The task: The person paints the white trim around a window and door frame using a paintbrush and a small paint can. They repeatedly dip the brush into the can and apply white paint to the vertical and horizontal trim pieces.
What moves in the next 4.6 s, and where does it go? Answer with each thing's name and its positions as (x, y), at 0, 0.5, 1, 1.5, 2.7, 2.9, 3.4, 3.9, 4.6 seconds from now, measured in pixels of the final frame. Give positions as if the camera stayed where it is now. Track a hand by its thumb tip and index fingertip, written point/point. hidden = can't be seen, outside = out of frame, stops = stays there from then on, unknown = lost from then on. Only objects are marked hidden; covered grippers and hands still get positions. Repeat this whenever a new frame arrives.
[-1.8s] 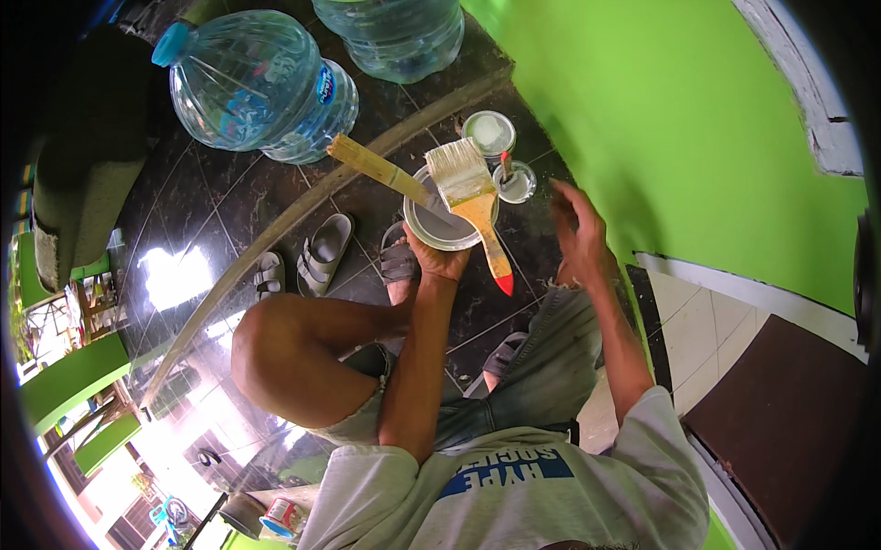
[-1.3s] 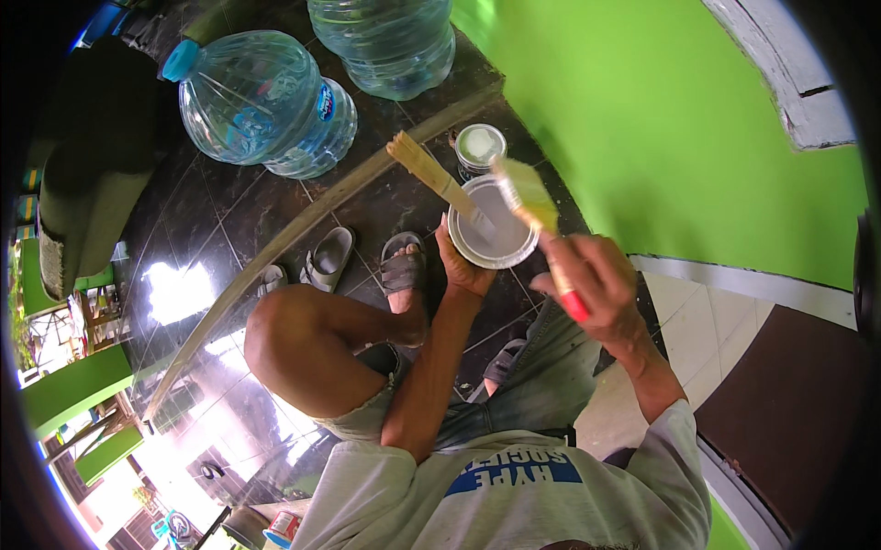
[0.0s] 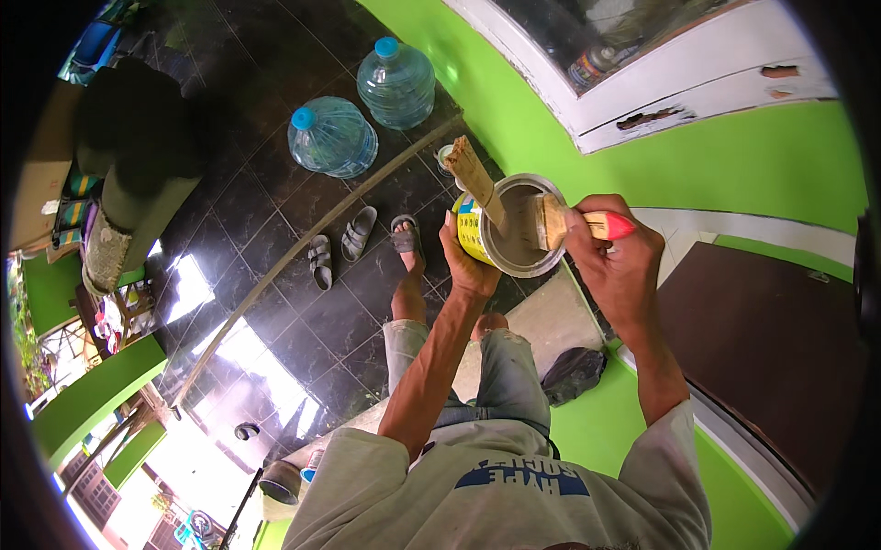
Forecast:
yellow paint can with stir stick: (511, 227) (553, 271) (583, 300) (620, 284) (576, 238) (576, 239) (553, 251) (545, 244) (545, 245)
wide paintbrush with red-tipped handle: (574, 224) (678, 375) (706, 396) (695, 315) (638, 253) (658, 233) (667, 233) (657, 238) (672, 234)
left hand: (440, 212)/(481, 194) (474, 268)/(512, 231) (520, 302)/(558, 270) (583, 298)/(599, 266) (557, 256)/(567, 229) (560, 261)/(569, 230) (543, 273)/(544, 240) (530, 261)/(538, 233) (529, 260)/(538, 236)
right hand: (566, 220)/(581, 217) (671, 362)/(693, 374) (710, 396)/(722, 385) (715, 321)/(710, 308) (650, 265)/(648, 254) (662, 248)/(662, 234) (671, 237)/(671, 226) (658, 241)/(661, 234) (675, 237)/(677, 231)

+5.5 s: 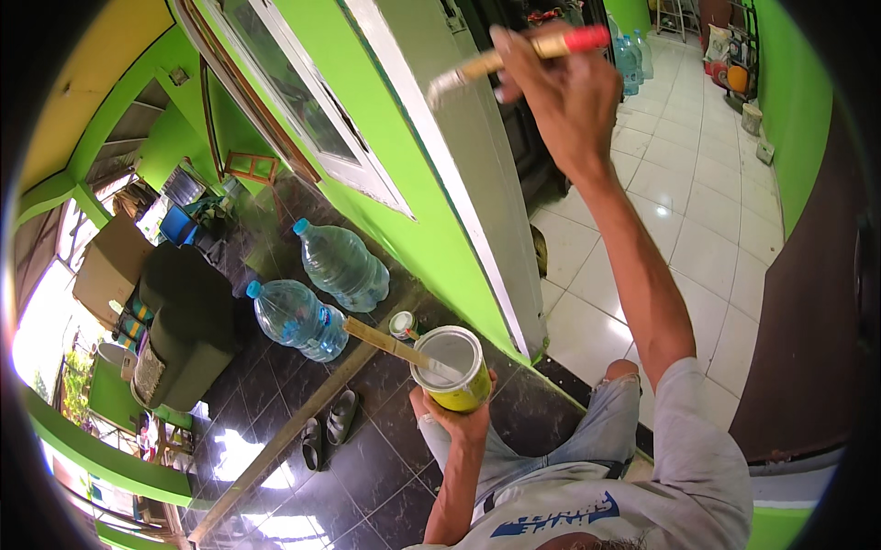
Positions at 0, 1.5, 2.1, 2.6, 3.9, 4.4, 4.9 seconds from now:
wide paintbrush with red-tipped handle: (507, 59) (547, 245) (524, 256) (518, 242) (537, 173) (555, 301) (545, 293)
right hand: (499, 49)/(511, 49) (546, 243)/(550, 241) (531, 281)/(532, 261) (525, 268)/(522, 249) (555, 184)/(555, 165) (561, 310)/(560, 298) (533, 322)/(533, 303)

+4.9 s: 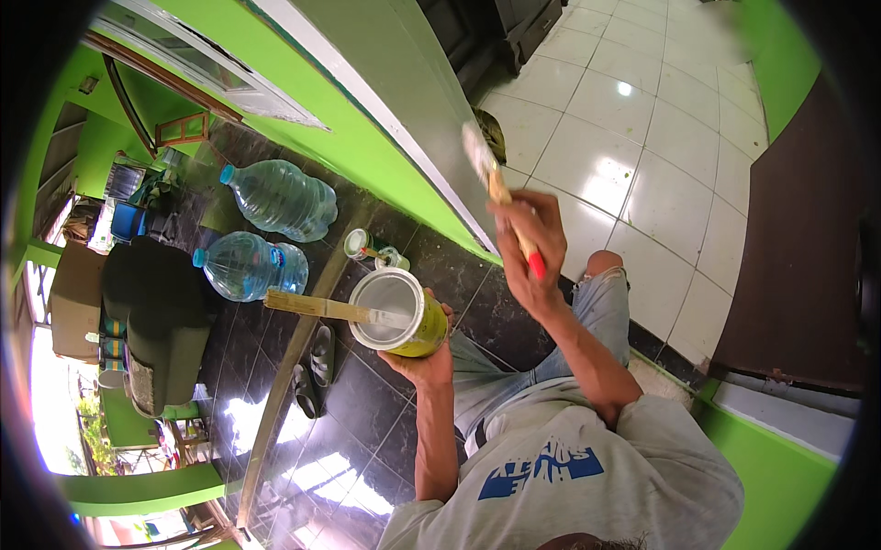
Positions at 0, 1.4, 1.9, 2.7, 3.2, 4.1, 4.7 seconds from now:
wide paintbrush with red-tipped handle: (500, 194) (508, 205) (503, 100) (484, 39) (525, 125) outside outside
right hand: (490, 231)/(485, 210) (520, 213)/(515, 200) (513, 140)/(512, 111) (487, 54)/(480, 36) (527, 135)/(519, 120) outside outside

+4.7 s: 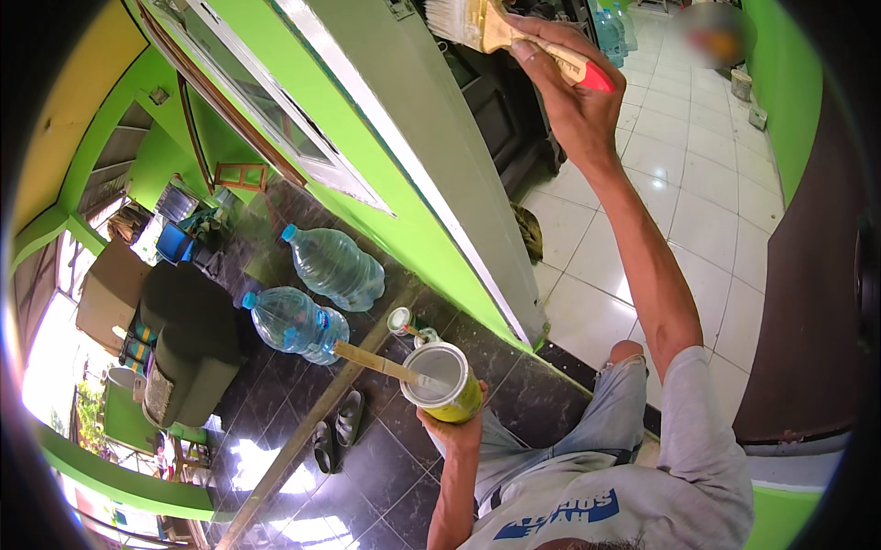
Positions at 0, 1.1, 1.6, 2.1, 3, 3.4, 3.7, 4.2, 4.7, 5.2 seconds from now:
yellow paint can with stir stick: (442, 381) (438, 384) (438, 384) (432, 384) (430, 387) (430, 389) (434, 391) (437, 391) (444, 388) (482, 379)
wide paintbrush with red-tipped handle: (509, 36) (477, 12) (499, 20) (481, 19) (487, 26) (544, 205) (556, 269) (567, 303) (567, 308) (536, 322)
left hand: (416, 404)/(436, 372) (412, 407)/(435, 372) (410, 407)/(433, 372) (406, 409)/(429, 372) (403, 412)/(424, 374) (403, 413)/(423, 375) (406, 415)/(425, 376) (409, 413)/(430, 375) (415, 411)/(438, 376) (441, 397)/(463, 373)
right hand: (512, 54)/(506, 34) (478, 20)/outside (501, 27)/(498, 6) (508, 8)/(484, 2) (513, 27)/(495, 13) (557, 217)/(548, 200) (563, 277)/(556, 264) (567, 302)/(566, 294) (573, 309)/(572, 301) (546, 318)/(546, 304)

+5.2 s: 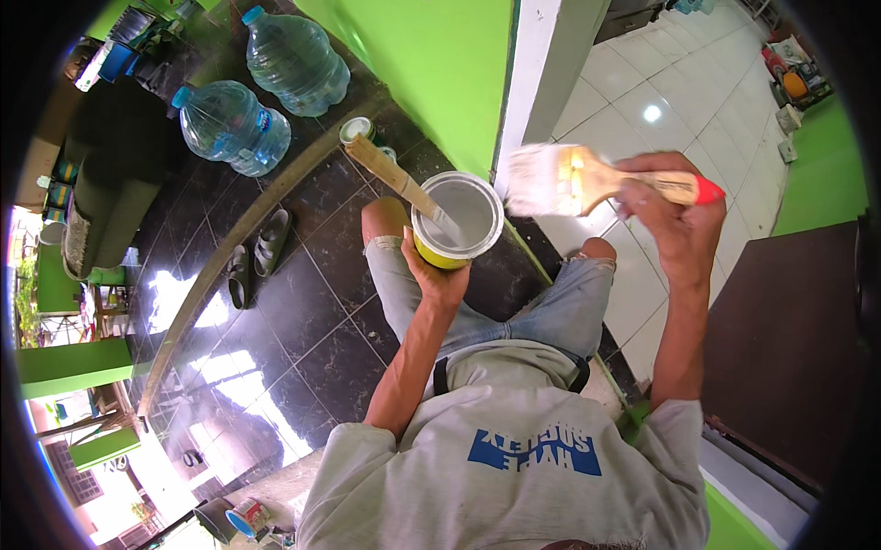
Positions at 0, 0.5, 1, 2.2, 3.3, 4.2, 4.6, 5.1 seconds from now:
yellow paint can with stir stick: (456, 221) (476, 229) (475, 226) (471, 217) (430, 227) (420, 227) stops
wide paintbrush with red-tipped handle: (603, 181) (501, 202) (525, 193) (539, 226) (577, 158) (592, 128) (551, 196) (585, 127)
left hand: (400, 233)/(432, 208) (417, 233)/(449, 211) (418, 231)/(450, 211) (424, 229)/(457, 206) (392, 243)/(420, 209) (385, 251)/(418, 210) (382, 253)/(408, 209) (382, 255)/(408, 209)
right hand: (623, 184)/(622, 167) (494, 208)/(505, 199) (530, 189)/(531, 184) (564, 256)/(561, 228) (588, 172)/(586, 159) (605, 147)/(601, 130) (558, 199)/(558, 193) (599, 154)/(598, 135)

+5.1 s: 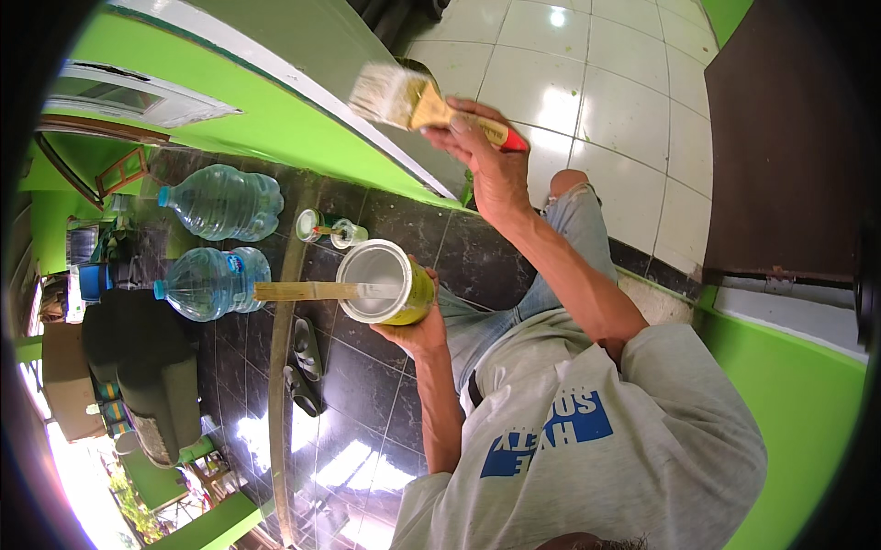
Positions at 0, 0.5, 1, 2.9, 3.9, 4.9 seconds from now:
yellow paint can with stir stick: (384, 283) (383, 284) (382, 284) (382, 291) (374, 293) (367, 302)
wide paintbrush with red-tipped handle: (432, 109) (436, 133) (427, 121) (478, 171) (502, 189) (481, 207)
right hand: (459, 122)/(452, 103) (444, 150)/(438, 130) (425, 141)/(422, 122) (485, 170)/(482, 162) (505, 190)/(503, 183) (478, 209)/(480, 200)

